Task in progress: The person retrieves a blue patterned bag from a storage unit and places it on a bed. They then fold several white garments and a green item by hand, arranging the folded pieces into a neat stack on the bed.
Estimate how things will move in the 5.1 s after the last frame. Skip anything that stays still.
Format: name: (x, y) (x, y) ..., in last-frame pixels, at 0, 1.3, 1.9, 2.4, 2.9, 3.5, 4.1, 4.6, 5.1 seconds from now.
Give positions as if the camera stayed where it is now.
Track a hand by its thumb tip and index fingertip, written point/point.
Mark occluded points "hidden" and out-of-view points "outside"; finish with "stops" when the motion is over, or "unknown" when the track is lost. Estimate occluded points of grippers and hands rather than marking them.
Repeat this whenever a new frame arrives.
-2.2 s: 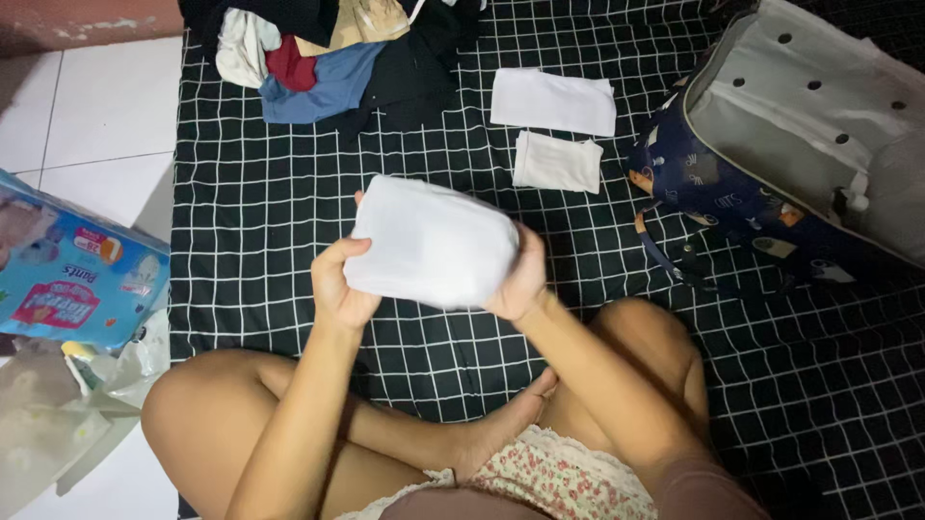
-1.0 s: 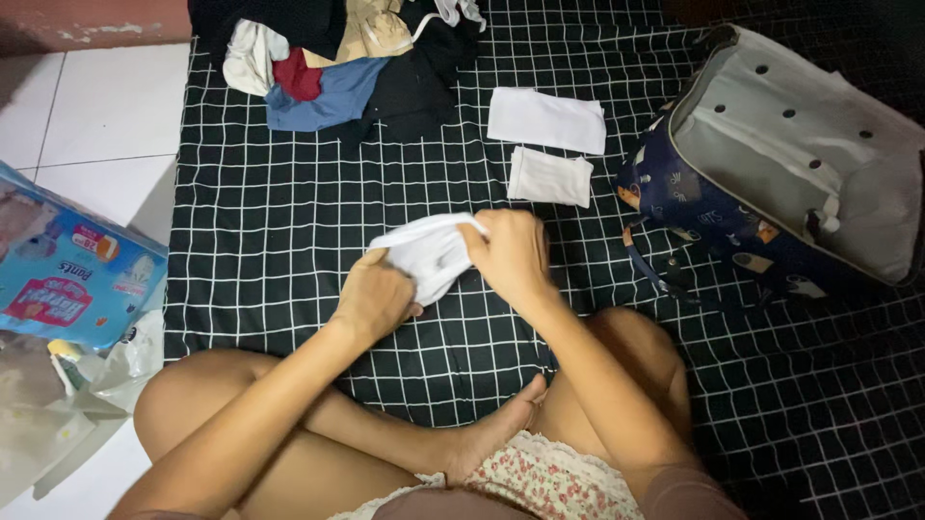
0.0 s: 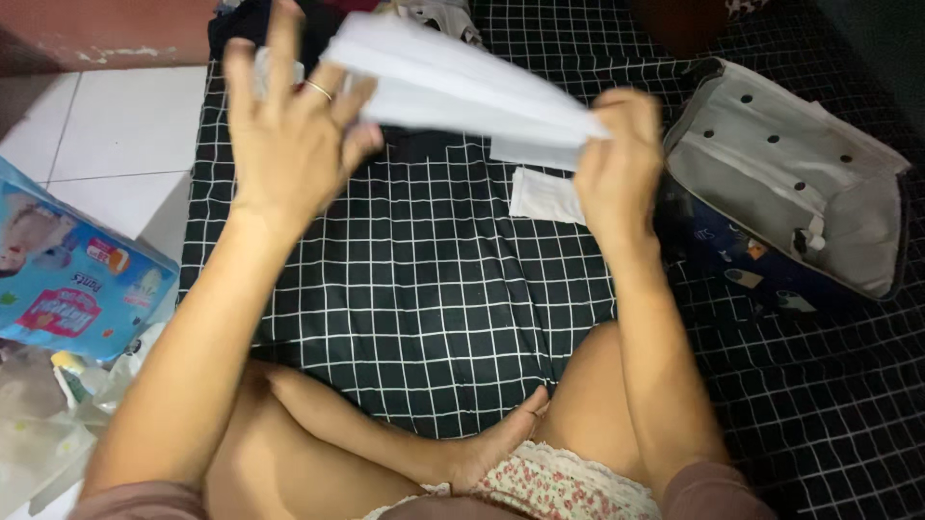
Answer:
white ribbed tank top: (455, 84) (429, 92) (434, 242) (438, 252) (445, 265) (445, 249) (444, 244) stops
left hand: (368, 154)/(349, 110) (287, 74)/(293, 45) (380, 295)/(378, 291) (430, 145)/(428, 146) (440, 159)/(424, 168) (416, 141)/(431, 163) (419, 139)/(423, 155) (411, 148)/(405, 147) (408, 207)/(402, 186)
right hand: (591, 142)/(591, 128) (558, 64)/(564, 49) (491, 297)/(499, 289) (439, 167)/(441, 164) (454, 173)/(453, 178) (472, 145)/(464, 156) (482, 132)/(479, 137) (475, 143)/(475, 141) (475, 214)/(468, 200)

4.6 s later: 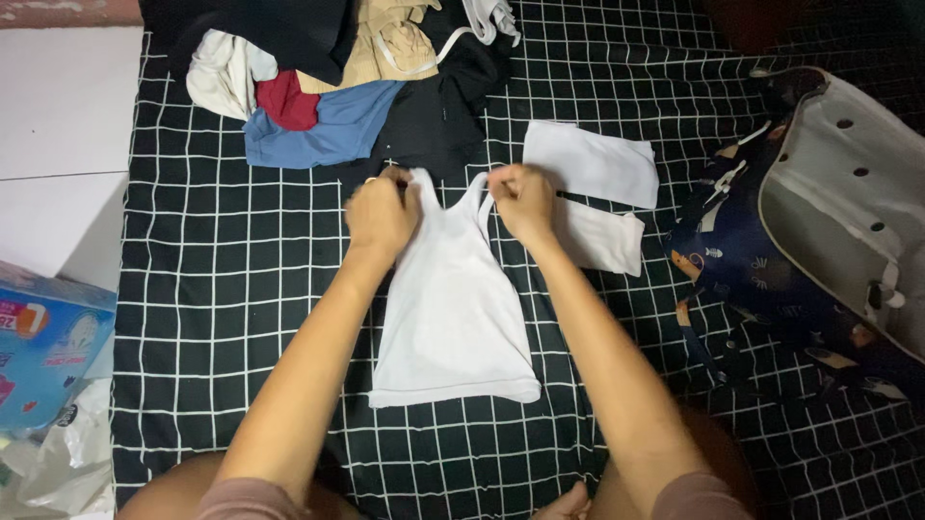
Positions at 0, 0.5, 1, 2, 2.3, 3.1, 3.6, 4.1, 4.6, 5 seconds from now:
white ribbed tank top: (452, 303) (450, 305) (450, 314) (448, 306) (483, 295) (461, 249) (452, 304) (449, 324) (439, 280) (436, 219)
left hand: (412, 183)/(402, 180) (406, 266)/(399, 236) (408, 261)/(385, 256) (395, 369)/(402, 365) (358, 331)/(362, 315) (285, 172)/(293, 167) (348, 376)/(357, 359) (381, 310)/(358, 329) (351, 208)/(353, 223) (338, 231)/(312, 211)
right hand: (495, 178)/(495, 175) (491, 272)/(483, 253) (486, 273)/(488, 271) (525, 354)/(523, 345) (632, 268)/(622, 259) (632, 156)/(617, 139) (579, 314)/(570, 302) (506, 294)/(527, 311) (505, 208)/(506, 219) (527, 228)/(523, 230)

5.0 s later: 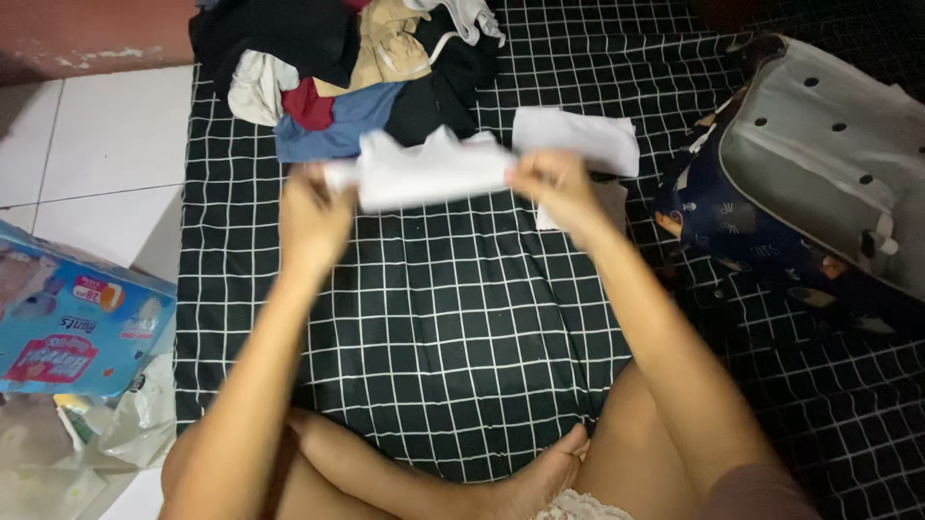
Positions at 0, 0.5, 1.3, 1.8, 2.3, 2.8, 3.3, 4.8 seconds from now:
white ribbed tank top: (431, 170) (440, 257) (444, 243) (448, 237) (448, 237) (429, 246) (404, 259) (408, 250)
left hand: (355, 190)/(334, 177) (392, 290)/(355, 266) (433, 223)/(397, 188) (473, 284)/(440, 231) (481, 276)/(439, 220) (495, 284)/(487, 271) (403, 307)/(405, 308) (410, 275)/(423, 285)
right hand: (511, 182)/(508, 185) (494, 278)/(518, 280) (466, 217)/(471, 199) (444, 242)/(452, 207) (485, 211)/(491, 186) (475, 198)/(486, 206) (380, 203)/(383, 212) (411, 222)/(415, 198)

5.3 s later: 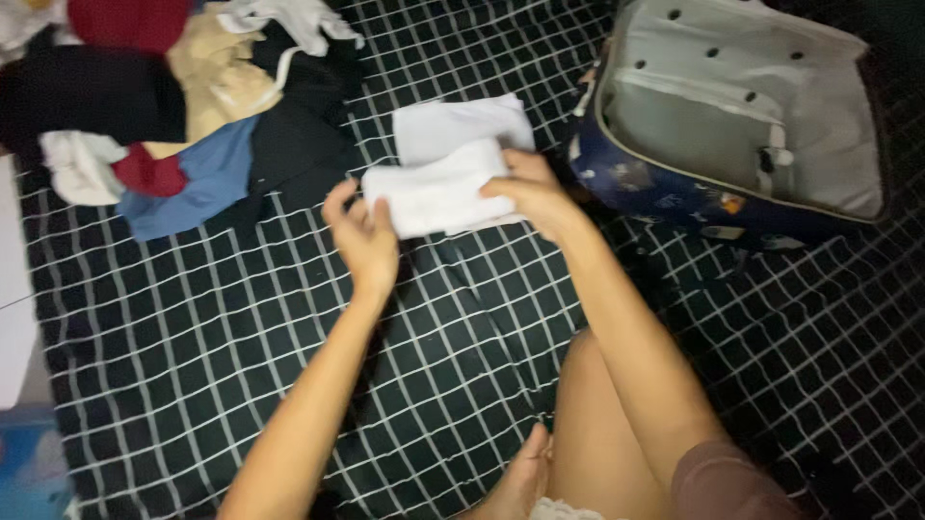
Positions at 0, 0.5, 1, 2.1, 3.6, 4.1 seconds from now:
white ribbed tank top: (438, 192) (497, 188) (501, 210) stops
small white tank top: (296, 20) (296, 20) (296, 20) (296, 20) (395, 363) (389, 364)
left hand: (383, 202)/(362, 187) (451, 190)/(450, 185) (499, 198)/(487, 160) (331, 98)/(298, 52) (294, 348)/(291, 342) (440, 382)/(427, 378)
right hand: (484, 192)/(478, 169) (536, 174)/(539, 185) (499, 199)/(498, 159) (349, 84)/(334, 58) (426, 365)/(427, 322) (441, 367)/(436, 362)

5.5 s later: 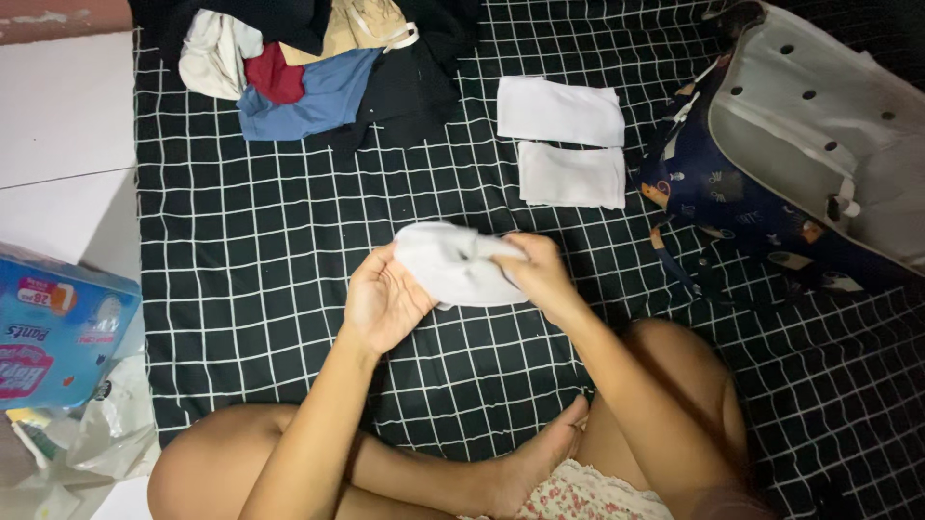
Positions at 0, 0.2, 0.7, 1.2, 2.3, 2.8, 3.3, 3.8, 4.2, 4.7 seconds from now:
small white tank top: (458, 264) (451, 241) (408, 258) (431, 276) (434, 266) (450, 259) (443, 255) (435, 110) (434, 148) (441, 249)
left hand: (391, 239)/(438, 233) (358, 221)/(404, 211) (292, 229)/(392, 213) (410, 272)/(437, 245) (399, 233)/(414, 261) (415, 309)/(386, 299) (353, 304)/(331, 273) (291, 120)/(259, 79) (329, 225)/(297, 167) (398, 377)/(376, 323)
right hand: (498, 252)/(488, 243) (539, 226)/(505, 219) (451, 277)/(442, 262) (481, 313)/(483, 297) (473, 232)/(460, 233) (517, 280)/(518, 264) (544, 258)/(545, 261) (567, 70)/(570, 57) (548, 149)/(546, 148) (510, 295)/(508, 276)

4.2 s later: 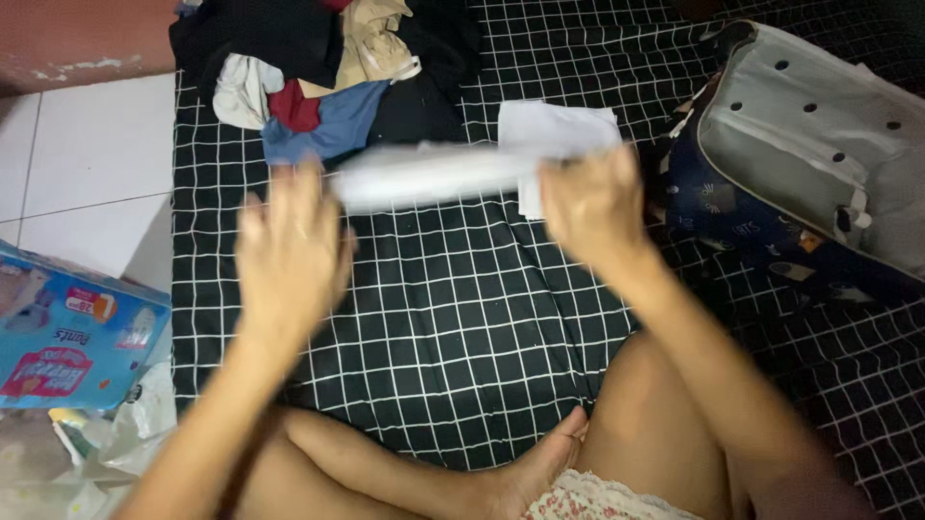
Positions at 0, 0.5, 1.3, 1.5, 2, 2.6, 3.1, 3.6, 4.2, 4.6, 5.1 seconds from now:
small white tank top: (441, 173) (450, 266) (464, 257) (465, 256) (464, 255) (466, 261) (458, 270) (473, 241) (468, 227) (466, 229) (481, 270)
left hand: (347, 240)/(321, 190) (408, 386)/(389, 335) (501, 310)/(501, 268) (502, 308)/(510, 271) (501, 303)/(508, 267) (428, 297)/(400, 298) (407, 357)/(420, 341) (423, 236)/(422, 212) (426, 269)/(417, 235) (428, 276)/(430, 255) (400, 236)/(401, 239)
right hand: (543, 173)/(543, 172) (515, 310)/(513, 292) (476, 173)/(486, 196) (469, 183)/(479, 183) (464, 181)/(474, 159) (522, 327)/(514, 292) (525, 314)/(523, 303) (529, 222)/(526, 213) (522, 248)/(529, 249) (520, 268)/(517, 244) (563, 230)/(562, 237)

